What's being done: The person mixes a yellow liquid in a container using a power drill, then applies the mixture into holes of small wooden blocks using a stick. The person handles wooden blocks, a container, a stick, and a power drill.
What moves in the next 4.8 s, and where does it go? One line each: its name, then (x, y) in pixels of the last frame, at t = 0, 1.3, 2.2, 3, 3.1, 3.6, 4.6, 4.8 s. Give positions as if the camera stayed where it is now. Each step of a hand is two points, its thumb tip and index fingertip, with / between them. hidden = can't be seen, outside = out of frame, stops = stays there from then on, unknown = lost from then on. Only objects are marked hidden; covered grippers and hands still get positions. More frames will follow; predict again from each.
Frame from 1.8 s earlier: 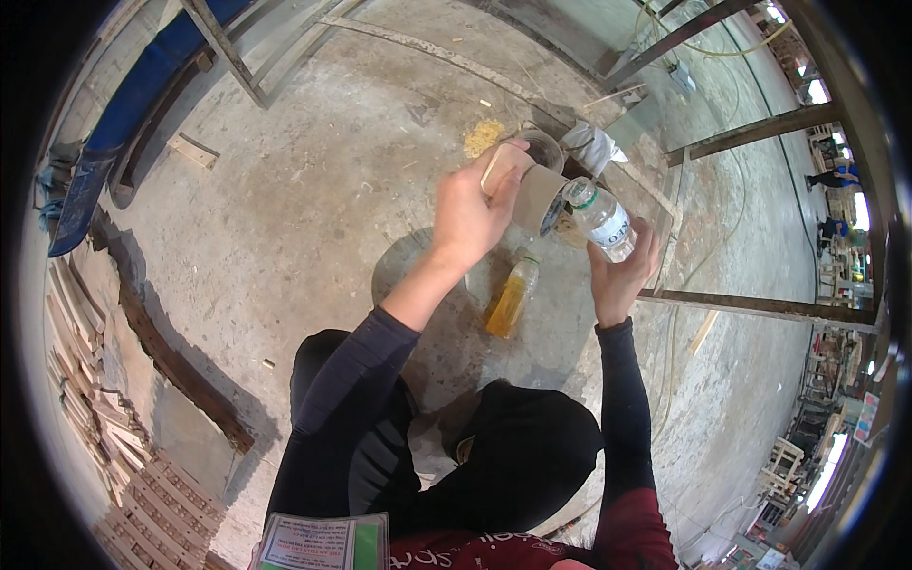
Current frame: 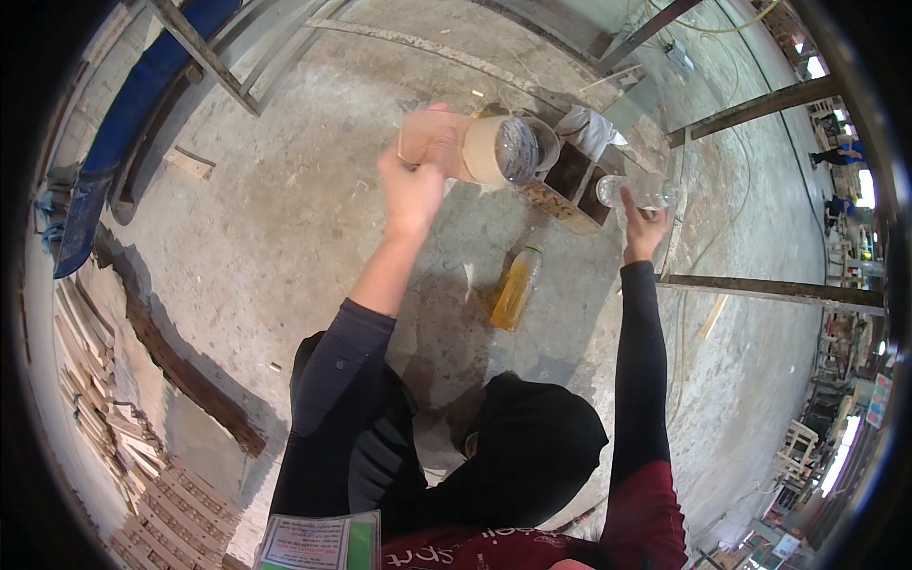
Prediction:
brown cup with wooden handle: (482, 150) (531, 195) (524, 196) stops
plastic bottle of yellow liquid: (516, 288) (671, 197) (668, 194) (656, 181) stops
left hand: (448, 132)/(445, 112) (506, 164)/(509, 148) (498, 163)/(503, 146) stops
right hand: (621, 187)/(638, 186) (698, 205)/(668, 164) (695, 195)/(663, 161) (684, 187)/(654, 154) (683, 187)/(654, 153) (687, 189)/(654, 154) (697, 188)/(660, 150) (698, 188)/(661, 150)

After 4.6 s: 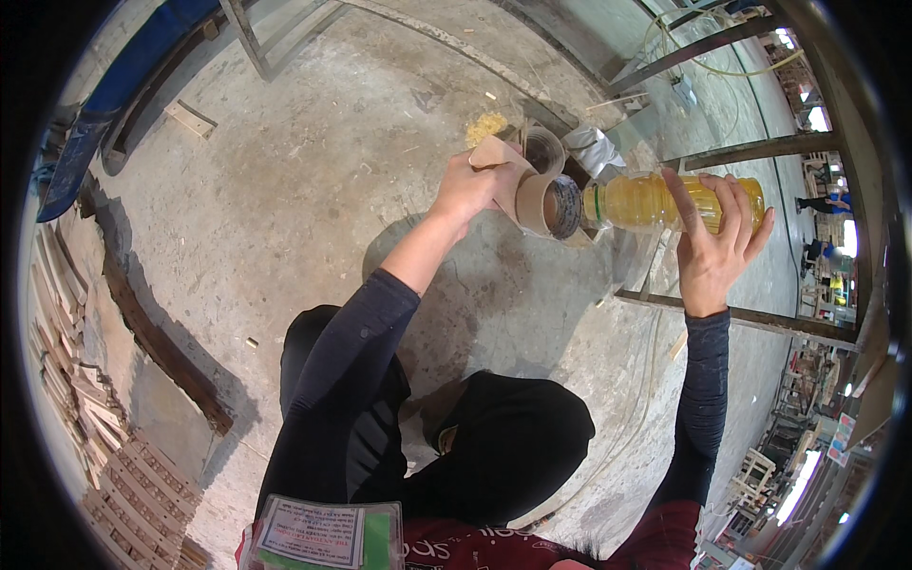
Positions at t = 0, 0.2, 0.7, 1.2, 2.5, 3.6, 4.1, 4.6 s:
brown cup with wooden handle: (534, 199) (535, 201) (535, 202) (533, 199) (525, 185) (517, 176) (525, 179) (543, 184)
plastic bottle of yellow liquid: (673, 204) (672, 204) (673, 205) (653, 205) (620, 217) (599, 217) (591, 223) (596, 210)
left hand: (516, 165)/(520, 152) (516, 164)/(521, 152) (516, 165)/(521, 152) (513, 162)/(518, 147) (500, 153)/(503, 136) (492, 147)/(493, 130) (505, 149)/(509, 127) (520, 162)/(524, 141)
right hand: (696, 217)/(672, 178) (697, 217)/(672, 179) (699, 219)/(675, 179) (678, 239)/(682, 187) (626, 247)/(647, 207) (597, 243)/(629, 209) (595, 245)/(619, 206) (602, 238)/(625, 198)

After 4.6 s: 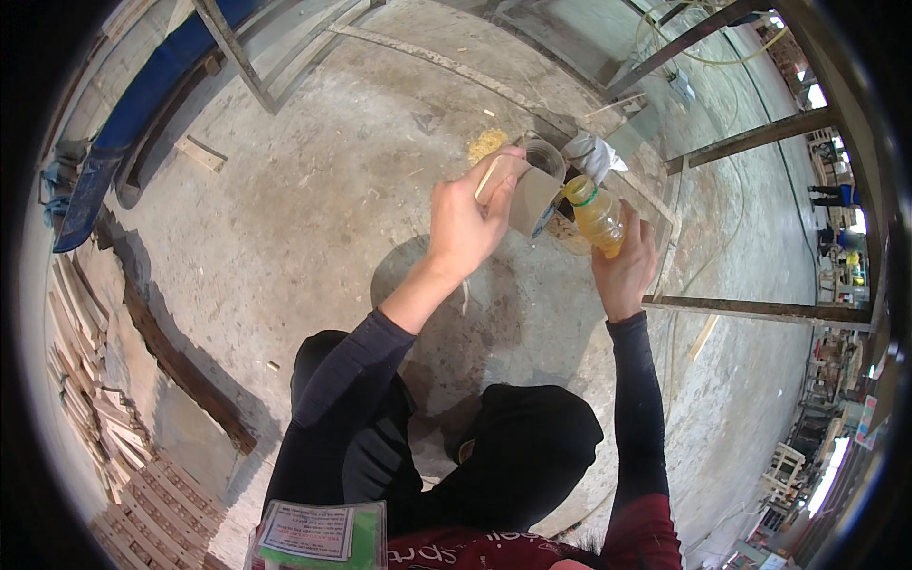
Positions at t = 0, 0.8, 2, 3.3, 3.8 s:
brown cup with wooden handle: (529, 197) (533, 192) (533, 189) (493, 297) (502, 314)
left hand: (510, 177)/(512, 156) (510, 172)/(514, 151) (503, 170)/(504, 147) (474, 270)/(474, 261) (481, 161)/(478, 149)
right hand: (603, 243)/(622, 200) (611, 245)/(628, 207) (607, 255)/(630, 214) (560, 211)/(586, 204) (666, 180)/(665, 174)

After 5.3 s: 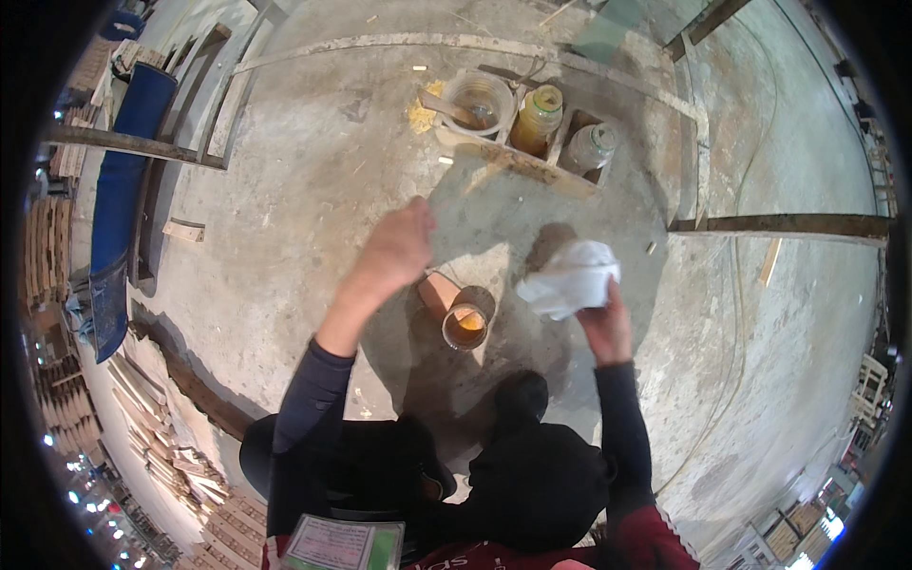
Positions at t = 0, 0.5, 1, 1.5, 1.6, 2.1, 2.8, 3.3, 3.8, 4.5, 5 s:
white rag: (570, 279) (528, 248) (553, 247) (541, 249) (549, 251) (597, 265) (565, 264) (534, 263) (610, 265) (572, 264) (545, 250)
thin wooden stick: hidden hidden hidden hidden hidden hidden (458, 100) hidden hidden (450, 166) (450, 166)
flat wooden spatula: (447, 110) (447, 110) (447, 110) (447, 110) (447, 110) (447, 110) (447, 110) (447, 110) (447, 110) (443, 128) (488, 230)
left hand: (431, 217)/(424, 220) (530, 295)/(522, 291) (548, 289)/(541, 290) (535, 289)/(528, 291) (540, 297)/(533, 297) (403, 132)/(399, 133) (435, 99)/(436, 99) (526, 297)/(518, 299) (453, 247)/(442, 246) (411, 148)/(397, 157) (468, 280)/(464, 286)
right hand: (615, 274)/(594, 262) (550, 223)/(535, 221) (571, 221)/(564, 223) (561, 217)/(559, 223) (579, 222)/(577, 228) (636, 259)/(610, 241) (616, 266)/(592, 241) (560, 236)/(542, 234) (644, 243)/(625, 230) (611, 271)/(590, 243) (581, 251)/(552, 226)

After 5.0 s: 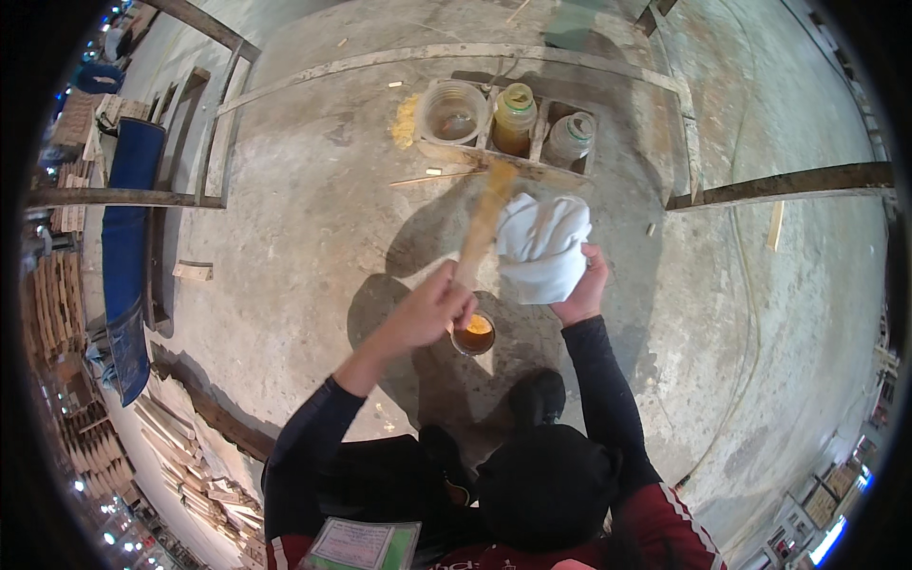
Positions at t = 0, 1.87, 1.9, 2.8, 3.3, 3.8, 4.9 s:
white rag: (543, 248) (588, 260) (586, 259) (580, 236) (642, 233) (617, 264) (534, 245)
flat wooden spatula: (482, 235) (532, 290) (529, 291) (564, 271) (491, 253) (432, 115) (541, 239)
left hand: (470, 286)/(467, 293) (494, 301)/(494, 283) (494, 301)/(494, 282) (559, 295)/(544, 284) (475, 293)/(464, 287) (408, 124)/(410, 118) (529, 276)/(519, 281)
right hand: (581, 244)/(550, 223) (615, 233)/(592, 222) (617, 234)/(593, 222) (600, 197)/(583, 201) (677, 199)/(654, 196) (654, 234)/(628, 222) (563, 237)/(534, 229)

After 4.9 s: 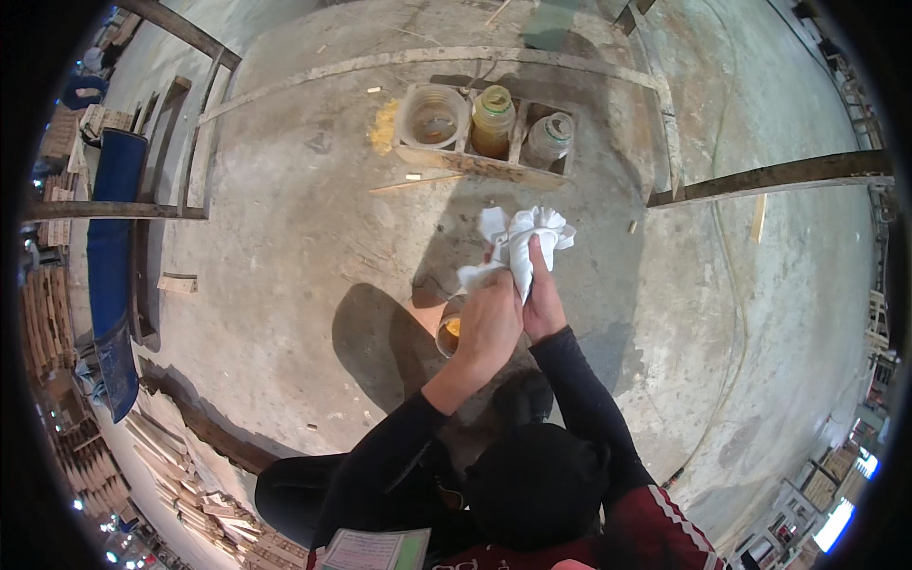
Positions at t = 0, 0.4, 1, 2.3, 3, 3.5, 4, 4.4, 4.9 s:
brown cup with wooden handle: (447, 328) (447, 328) (447, 328) (440, 345) (430, 340) hidden hidden hidden hidden
white rag: (522, 247) (575, 253) (631, 218) (619, 111) (619, 111) (619, 111) (619, 111) (619, 111) hidden
thin wooden stick: (416, 182) (416, 182) (416, 182) (337, 285) (255, 292) hidden hidden hidden hidden
flat wooden spatula: (523, 237) (560, 282) (415, 188) (322, 280) (256, 297) hidden hidden hidden hidden
left hand: (517, 278)/(508, 283) (556, 295)/(547, 300) (374, 204)/(381, 187) (340, 331)/(347, 328) (300, 331)/(318, 340) unknown
right hand: (551, 238)/(521, 231) (576, 230)/(574, 215) (674, 209)/(664, 194) (426, 296)/(430, 275) (519, 249)/(521, 259) (789, 488)/(769, 513) unknown

